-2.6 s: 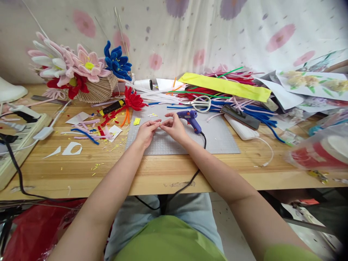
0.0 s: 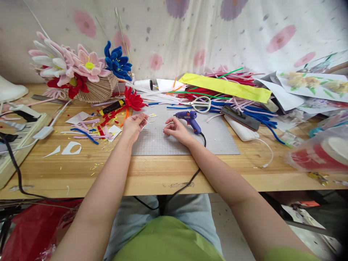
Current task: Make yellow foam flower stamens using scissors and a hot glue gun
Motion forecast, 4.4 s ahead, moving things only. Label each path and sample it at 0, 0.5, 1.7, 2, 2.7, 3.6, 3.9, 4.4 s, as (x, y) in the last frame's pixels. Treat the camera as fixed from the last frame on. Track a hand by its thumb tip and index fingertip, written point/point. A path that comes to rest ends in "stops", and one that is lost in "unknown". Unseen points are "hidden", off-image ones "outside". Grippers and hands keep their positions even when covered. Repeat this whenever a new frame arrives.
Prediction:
left hand: (148, 112)/(145, 117) (150, 117)/(145, 118) (144, 126)/(146, 125) (139, 122)/(141, 123) (135, 123)/(136, 127) (140, 122)/(141, 121) (155, 128)/(156, 128) (151, 129)/(151, 128)
right hand: (163, 131)/(167, 124) (167, 129)/(169, 124) (167, 128)/(165, 129) (168, 128)/(168, 132) (159, 124)/(157, 128) (152, 129)/(156, 132) stops

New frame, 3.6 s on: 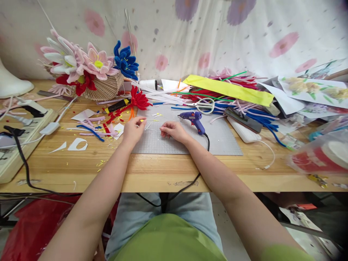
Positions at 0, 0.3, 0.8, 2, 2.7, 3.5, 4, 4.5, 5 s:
thin white stem: (148, 126) (148, 126) (148, 126) (148, 126) (148, 126) (148, 126) (162, 131) (157, 130) (158, 131)
left hand: (146, 121)/(146, 119) (161, 127)/(161, 127) (156, 127)/(156, 127) (126, 118)/(128, 119) (134, 118)/(136, 118) (138, 122)/(128, 109) (161, 132)/(163, 131) (157, 130)/(158, 131) (157, 128)/(158, 128)
right hand: (158, 128)/(162, 131) (158, 127)/(162, 130) (157, 129)/(161, 132) (155, 130)/(153, 122) (168, 130)/(166, 123) (167, 130)/(166, 124) (166, 130)/(166, 124) (199, 136)/(199, 133) (187, 123)/(191, 122)

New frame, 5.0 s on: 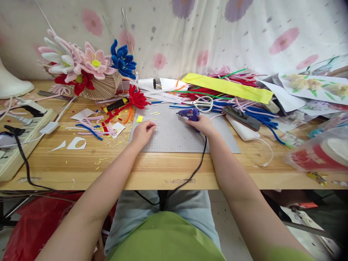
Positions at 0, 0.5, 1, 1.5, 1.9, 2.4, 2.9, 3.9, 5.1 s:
blue hot glue gun: (191, 115) (179, 112) (179, 111) (177, 122) (177, 122) (176, 122) (176, 121) (193, 112) (193, 114)
thin white stem: (157, 130) (161, 127) (161, 128) (156, 127) (156, 127) (156, 127) (156, 126) (147, 119) (127, 111)
left hand: (155, 127)/(156, 127) (160, 124)/(161, 124) (159, 128)/(160, 129) (155, 128)/(154, 129) (155, 128)/(154, 130) (155, 128)/(155, 130) (155, 128)/(155, 129) (145, 120)/(146, 121) (125, 112)/(126, 113)
right hand: (185, 121)/(189, 121) (165, 125)/(172, 118) (170, 121)/(174, 118) (172, 127)/(177, 130) (171, 127)/(179, 132) (171, 128)/(178, 131) (171, 128)/(179, 132) (189, 115)/(191, 116) (142, 119)/(137, 114)

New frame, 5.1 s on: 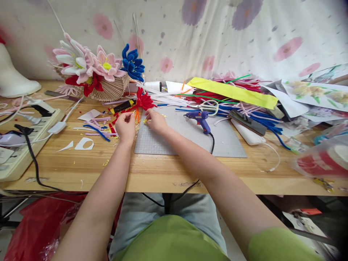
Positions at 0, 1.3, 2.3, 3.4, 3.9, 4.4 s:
thin white stem: (135, 113) (136, 114) (164, 128) stops
small yellow foam piece: hidden (154, 111) (168, 128) stops
left hand: (133, 114)/(134, 114) (136, 115)/(136, 115) (162, 128)/(163, 129) stops
right hand: (149, 121)/(144, 116) (156, 117)/(153, 111) (169, 128)/(171, 122) stops

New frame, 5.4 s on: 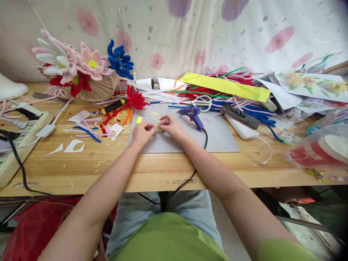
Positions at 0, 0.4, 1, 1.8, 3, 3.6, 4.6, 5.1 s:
small yellow foam piece: (157, 128) (157, 127) (158, 125) (157, 122) (156, 121) (156, 120) (157, 122) (155, 123)
left hand: (155, 128)/(155, 129) (151, 122)/(153, 122) (160, 126)/(157, 128) (157, 121)/(155, 124) stops

